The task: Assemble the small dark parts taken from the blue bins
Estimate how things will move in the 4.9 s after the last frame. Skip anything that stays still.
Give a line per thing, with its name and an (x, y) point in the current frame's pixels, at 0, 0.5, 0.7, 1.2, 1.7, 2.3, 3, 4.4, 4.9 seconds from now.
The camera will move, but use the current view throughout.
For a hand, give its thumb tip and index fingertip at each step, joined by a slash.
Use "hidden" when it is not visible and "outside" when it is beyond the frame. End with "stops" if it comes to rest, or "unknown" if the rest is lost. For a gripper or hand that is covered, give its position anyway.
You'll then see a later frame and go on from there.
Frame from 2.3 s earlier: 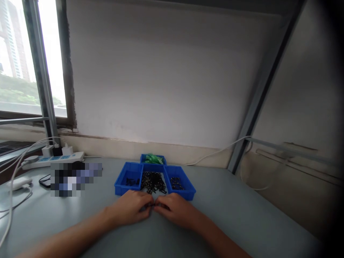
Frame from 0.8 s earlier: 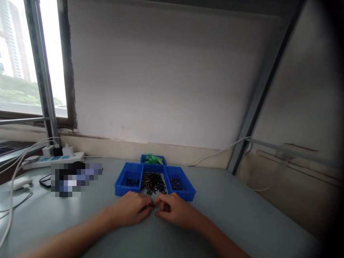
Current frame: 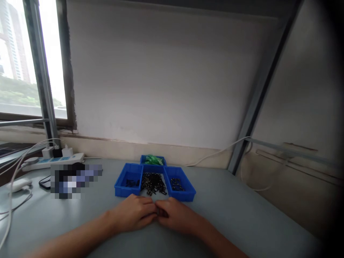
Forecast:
small dark part with metal tip: hidden hidden hidden hidden hidden hidden (158, 195) (154, 201) (153, 201)
left hand: (154, 216)/(153, 218) (148, 213)/(148, 216) (149, 214)/(149, 218) (138, 182)/(136, 185) (130, 177)/(129, 179) (143, 212)/(140, 215) (149, 212)/(146, 214) (153, 206)/(151, 206) (153, 206)/(150, 208)
right hand: (159, 218)/(160, 219) (157, 213)/(157, 212) (156, 215)/(155, 213) (161, 209)/(156, 209) (154, 210)/(148, 205) (156, 202)/(150, 201) (163, 200)/(160, 202) (156, 203)/(157, 211) (156, 203)/(158, 212)

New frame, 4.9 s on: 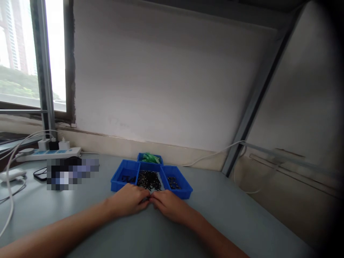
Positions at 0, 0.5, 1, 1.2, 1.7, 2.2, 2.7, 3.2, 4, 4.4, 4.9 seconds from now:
right hand: (152, 198)/(153, 207) (154, 201)/(154, 205) (155, 203)/(154, 204) (156, 203)/(154, 204) (157, 202)/(154, 203) (156, 203)/(155, 204) (156, 203)/(155, 203) (156, 202)/(154, 203) (154, 204)/(154, 205) (155, 203)/(154, 203) (153, 202)/(152, 198)

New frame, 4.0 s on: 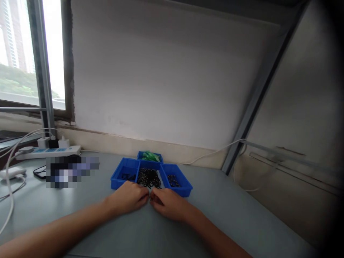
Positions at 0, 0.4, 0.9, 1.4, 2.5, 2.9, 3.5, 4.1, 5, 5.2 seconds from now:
right hand: (154, 202)/(154, 203) (155, 201)/(154, 201) (153, 200)/(152, 196) (152, 197)/(155, 199) (152, 196)/(155, 199) (152, 196)/(154, 199) (151, 198)/(154, 201) (152, 197)/(155, 202) stops

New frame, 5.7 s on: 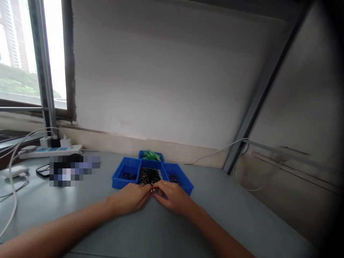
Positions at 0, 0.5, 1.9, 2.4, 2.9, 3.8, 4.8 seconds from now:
left hand: (149, 194)/(150, 194) (148, 200)/(146, 200) (144, 196)/(144, 189) (143, 195)/(142, 189) (145, 199)/(145, 198) (149, 197)/(145, 201) (147, 200)/(144, 202)
right hand: (155, 194)/(154, 192) (167, 177)/(167, 178) (155, 198)/(153, 201) (155, 202)/(151, 201) (156, 202)/(155, 203) (156, 197)/(155, 197) (158, 197)/(153, 194)

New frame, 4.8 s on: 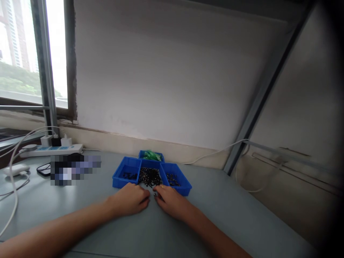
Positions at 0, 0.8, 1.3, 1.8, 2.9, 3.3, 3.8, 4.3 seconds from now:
left hand: (147, 200)/(144, 202) (148, 201)/(147, 198) (148, 199)/(147, 198) (148, 197)/(147, 196) (148, 199)/(146, 198) (148, 200)/(146, 200) (148, 198)/(146, 198) (150, 196)/(145, 197)
right hand: (158, 197)/(153, 194) (155, 198)/(152, 195) (154, 198)/(151, 192) (153, 196)/(152, 201) (156, 200)/(156, 204) stops

